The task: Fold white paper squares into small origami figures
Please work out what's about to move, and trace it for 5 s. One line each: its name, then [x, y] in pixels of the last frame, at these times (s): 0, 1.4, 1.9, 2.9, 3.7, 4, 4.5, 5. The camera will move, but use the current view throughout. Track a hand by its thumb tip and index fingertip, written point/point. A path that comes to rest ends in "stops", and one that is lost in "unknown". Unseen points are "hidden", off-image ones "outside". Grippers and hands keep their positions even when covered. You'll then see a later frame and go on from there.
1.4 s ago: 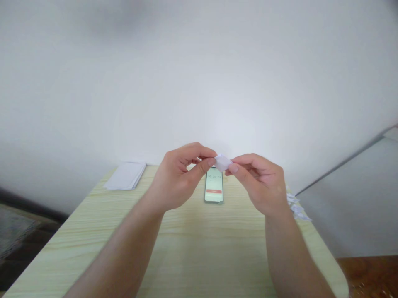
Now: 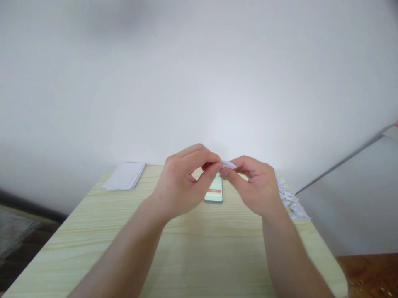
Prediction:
small folded white paper: [228, 166] [221, 171] [224, 168] [229, 169] [229, 167] [230, 170] [227, 169] [222, 223]
left hand: [217, 167]/[222, 171] [223, 169]/[221, 176] [225, 171]/[224, 166] [220, 173]/[222, 174] [216, 169]/[221, 169] [218, 171]/[224, 166] [219, 170]/[220, 169] [219, 229]/[216, 220]
right hand: [223, 170]/[223, 172] [228, 174]/[228, 178] [229, 169]/[226, 175] [227, 170]/[225, 170] [232, 171]/[233, 163] [233, 173]/[235, 167] [237, 173]/[233, 165] [232, 227]/[229, 216]

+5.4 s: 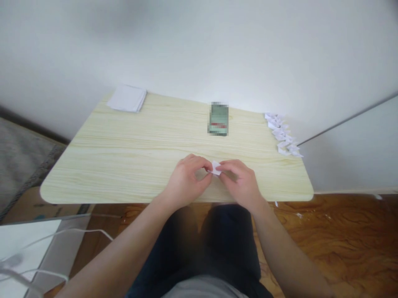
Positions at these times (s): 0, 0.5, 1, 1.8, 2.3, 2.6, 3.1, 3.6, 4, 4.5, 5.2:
small folded white paper: [215, 168] [216, 175] [216, 175] [215, 176] [216, 176] [217, 175] [217, 179] stops
right hand: [221, 174]/[217, 170] [223, 176]/[220, 175] [221, 174]/[222, 176] [218, 173]/[222, 176] [222, 175]/[224, 176] [223, 175]/[223, 174] [225, 182]/[222, 183] [224, 180]/[224, 182] stops

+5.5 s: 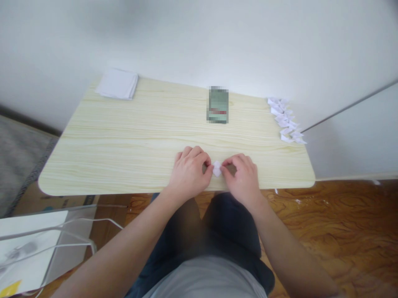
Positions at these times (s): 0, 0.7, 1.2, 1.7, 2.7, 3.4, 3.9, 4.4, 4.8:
small folded white paper: [216, 168] [215, 168] [212, 166] [202, 150] [209, 158] [208, 159] [209, 156] stops
left hand: [211, 166]/[208, 168] [208, 163]/[211, 165] [202, 158]/[207, 159] [200, 157]/[202, 152] [207, 162]/[203, 161] [206, 162]/[203, 155] [205, 159]/[204, 166] stops
right hand: [223, 168]/[225, 167] [221, 167]/[223, 168] [218, 163]/[216, 163] [206, 154]/[207, 150] [215, 161]/[214, 161] [212, 161]/[218, 158] [211, 162]/[210, 161] [215, 157]/[210, 160] [216, 155]/[213, 160]

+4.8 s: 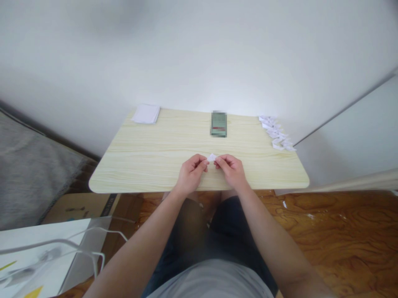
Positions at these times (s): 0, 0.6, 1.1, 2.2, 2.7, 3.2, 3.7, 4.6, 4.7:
small folded white paper: [212, 158] [211, 158] [211, 158] [213, 162] [213, 162] [213, 162] [211, 159] [211, 170] [211, 170]
right hand: [218, 158]/[215, 163] [216, 160]/[214, 161] [217, 158]/[214, 160] [214, 162]/[214, 163] [214, 162]/[214, 163] [214, 162]/[213, 163] [214, 162]/[214, 165] [213, 165]/[216, 170] [213, 165]/[216, 170]

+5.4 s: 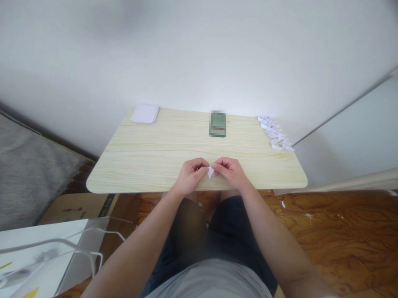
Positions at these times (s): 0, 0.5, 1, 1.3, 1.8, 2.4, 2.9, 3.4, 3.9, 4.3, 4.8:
small folded white paper: [211, 171] [211, 167] [211, 165] [211, 165] [212, 166] [213, 163] [211, 162] [211, 163] [210, 166] stops
left hand: [209, 168]/[209, 172] [208, 166]/[207, 171] [209, 165]/[207, 172] [208, 165]/[208, 172] [209, 166]/[208, 172] [213, 168]/[212, 167] [210, 163]/[208, 163] [211, 165]/[209, 165] [208, 166]/[210, 167] stops
right hand: [212, 165]/[215, 171] [213, 168]/[214, 173] [215, 164]/[213, 169] [215, 163]/[212, 167] [215, 166]/[214, 160] [216, 164]/[220, 164] [212, 166]/[213, 166] stops

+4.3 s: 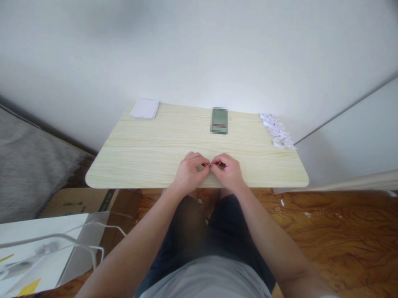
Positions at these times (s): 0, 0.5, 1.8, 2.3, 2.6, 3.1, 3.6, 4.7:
right hand: [214, 166]/[212, 167] [214, 165]/[212, 164] [214, 165]/[213, 165] [214, 161]/[214, 156] [213, 161]/[215, 162] stops

